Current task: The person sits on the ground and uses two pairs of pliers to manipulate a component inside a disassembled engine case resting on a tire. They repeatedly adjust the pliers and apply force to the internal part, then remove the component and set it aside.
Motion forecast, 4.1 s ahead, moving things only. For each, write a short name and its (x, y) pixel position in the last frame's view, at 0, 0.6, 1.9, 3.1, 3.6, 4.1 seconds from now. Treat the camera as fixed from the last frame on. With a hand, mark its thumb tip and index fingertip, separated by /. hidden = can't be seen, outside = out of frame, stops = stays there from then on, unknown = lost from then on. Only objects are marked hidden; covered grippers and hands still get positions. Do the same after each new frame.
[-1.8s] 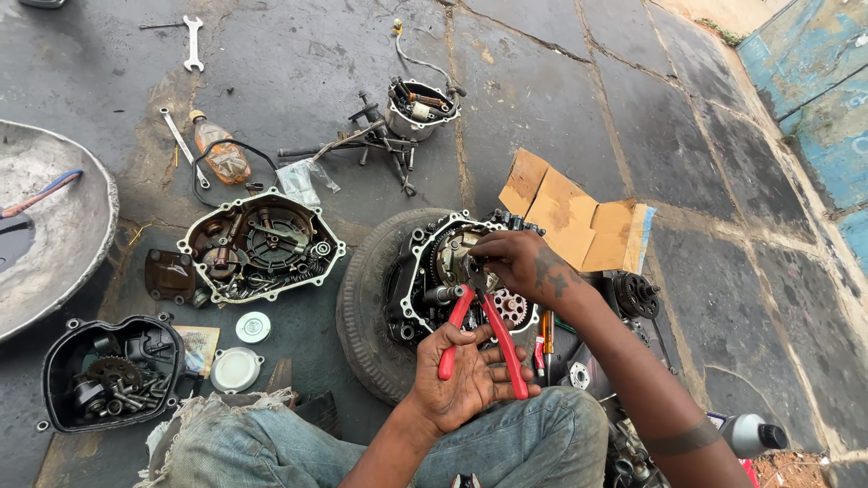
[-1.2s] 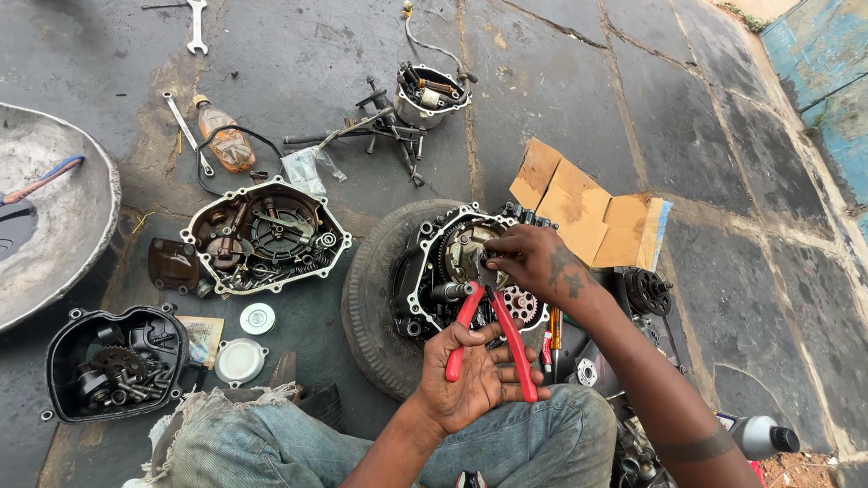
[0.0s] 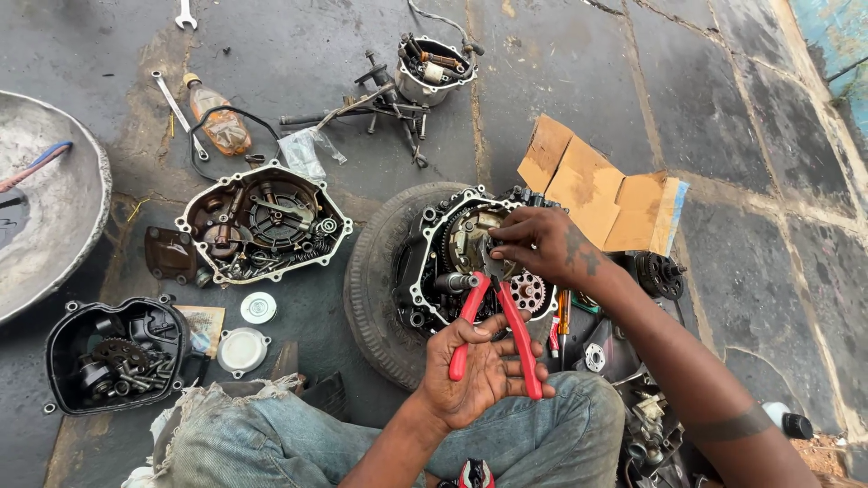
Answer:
right hand: (497, 256)/(490, 234) (502, 261)/(488, 246) (502, 259)/(498, 242) (503, 256)/(508, 249) (502, 264)/(495, 242) (510, 257)/(506, 248)

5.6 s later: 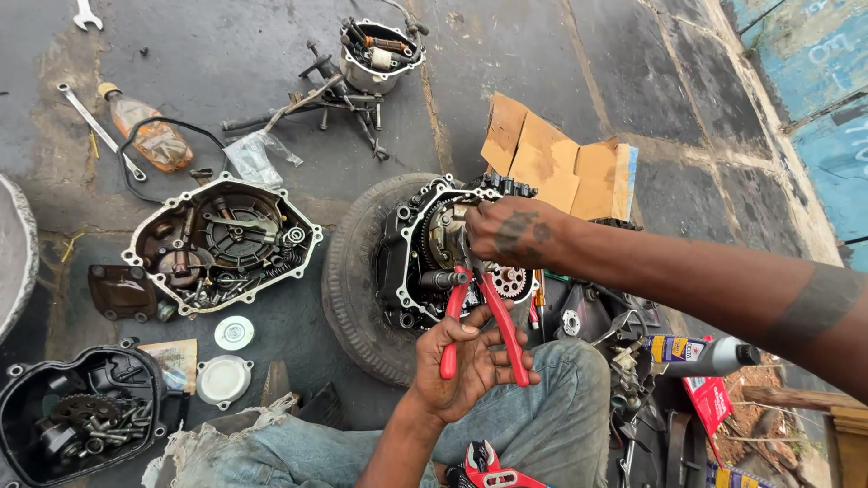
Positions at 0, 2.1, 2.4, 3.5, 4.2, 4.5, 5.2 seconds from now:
red and blue water pump pliers: (496, 473) (577, 372) (527, 310) (520, 285) (531, 275) (536, 260) (536, 235)
left hand: (466, 328)/(514, 305) (461, 338)/(498, 320) (463, 335)/(494, 322) (462, 331)/(501, 321) (462, 333)/(500, 317) stops
right hand: (492, 243)/(499, 229) (582, 418)/(569, 376) (581, 350)/(569, 334) (557, 302)/(561, 313) (573, 305)/(556, 297) (581, 292)/(605, 306) (609, 273)/(585, 258)

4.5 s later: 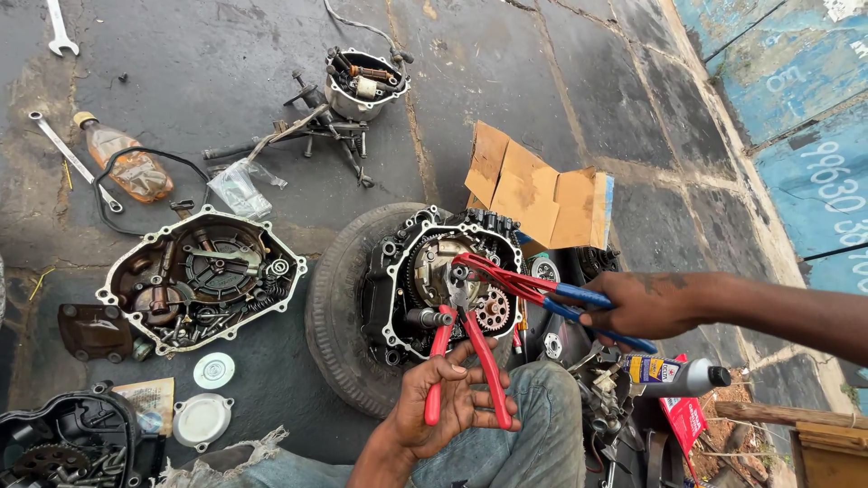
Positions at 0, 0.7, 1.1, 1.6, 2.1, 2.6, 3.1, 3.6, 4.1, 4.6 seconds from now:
red and blue water pump pliers: (540, 294) (542, 272) (522, 240) (508, 229) (502, 232) (540, 332) (511, 329) (500, 316) (496, 315) (489, 320)
left hand: (456, 365)/(497, 342) (456, 370)/(498, 342) (458, 371)/(499, 340) (466, 368)/(503, 342) (453, 370)/(497, 352) (465, 368)/(498, 356) (499, 385)/(518, 337) (501, 390)/(517, 338) (494, 382)/(520, 343) (483, 385)/(514, 348)
right hand: (579, 321)/(602, 334) (607, 301)/(581, 283) (595, 199)/(536, 213) (556, 174)/(518, 173) (549, 207)/(529, 196) (561, 380)/(557, 322) (554, 384)/(533, 308) (533, 370)/(519, 299) (522, 372)/(531, 302) (524, 373)/(538, 307)

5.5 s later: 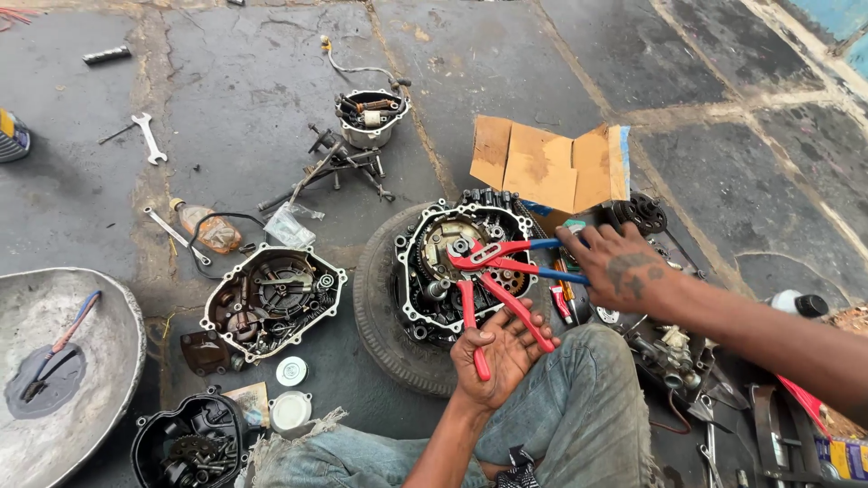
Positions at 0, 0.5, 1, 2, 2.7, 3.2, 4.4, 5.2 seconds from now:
red and blue water pump pliers: (521, 258) (514, 272) (519, 255) (515, 256) (511, 280) (506, 279) (510, 275) (515, 241)
right hand: (596, 288)/(562, 227) (579, 311)/(559, 247) (584, 283)/(556, 226) (575, 287)/(554, 236) (552, 331)/(552, 264) (544, 337)/(550, 278) (535, 322)/(555, 259) (584, 243)/(538, 200)

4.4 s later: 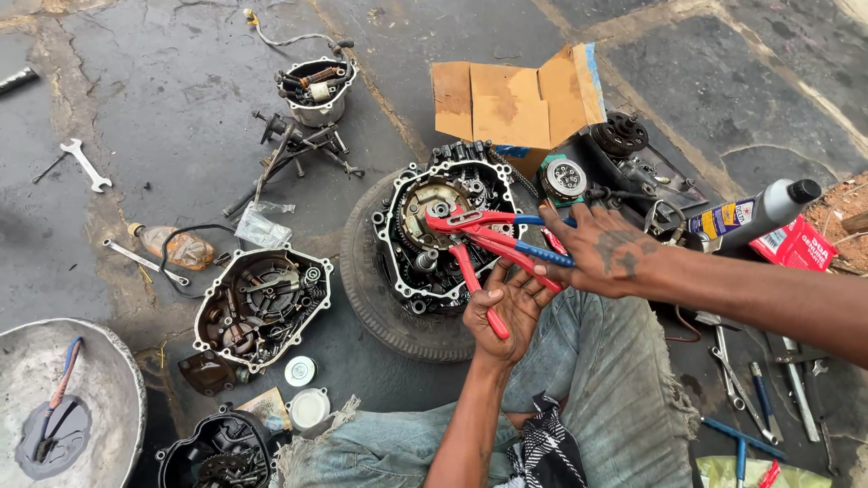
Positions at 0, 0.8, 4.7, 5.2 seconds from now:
red-handled pliers: (490, 268) (486, 263) (448, 271) (440, 274)
red and blue water pump pliers: (503, 232) (503, 194) hidden hidden
left hand: (495, 293)/(519, 250) (492, 292)/(526, 251) (437, 287)/(471, 254) (425, 284)/(451, 251)
right hand: (537, 275)/(547, 204) (574, 181)/(519, 145) unknown

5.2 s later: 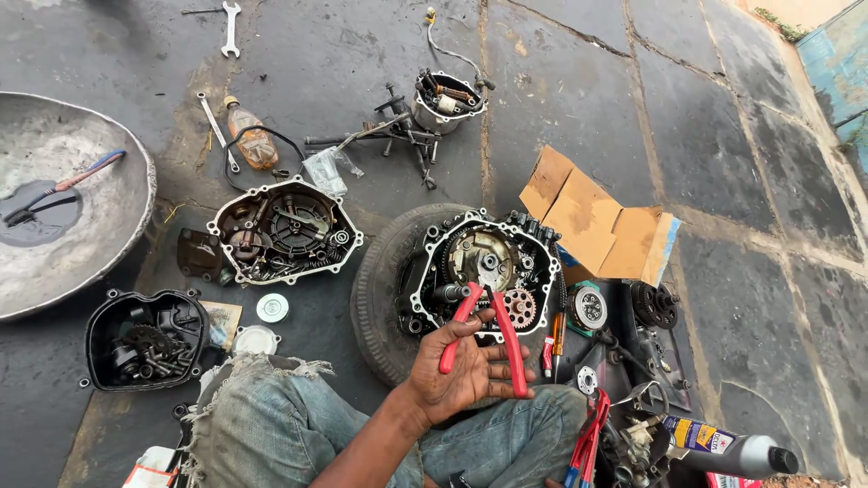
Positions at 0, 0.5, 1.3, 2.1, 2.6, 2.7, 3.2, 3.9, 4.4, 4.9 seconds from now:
red-handled pliers: (484, 324) (490, 332) (500, 334) (503, 334) (508, 335) (507, 334) (504, 331) (507, 332) (514, 331) (505, 333)
red and blue water pump pliers: hidden hidden (540, 331) (526, 324) (526, 328) (529, 325) (548, 309) (549, 313) (559, 307) (558, 306)
left hand: (470, 324)/(503, 310) (482, 340)/(520, 332) (493, 345)/(519, 343) (498, 345)/(534, 342) (505, 341)/(541, 337) (503, 339)/(539, 336) (490, 337)/(537, 340) (489, 344)/(542, 337) (490, 336)/(538, 330) (478, 333)/(540, 337)

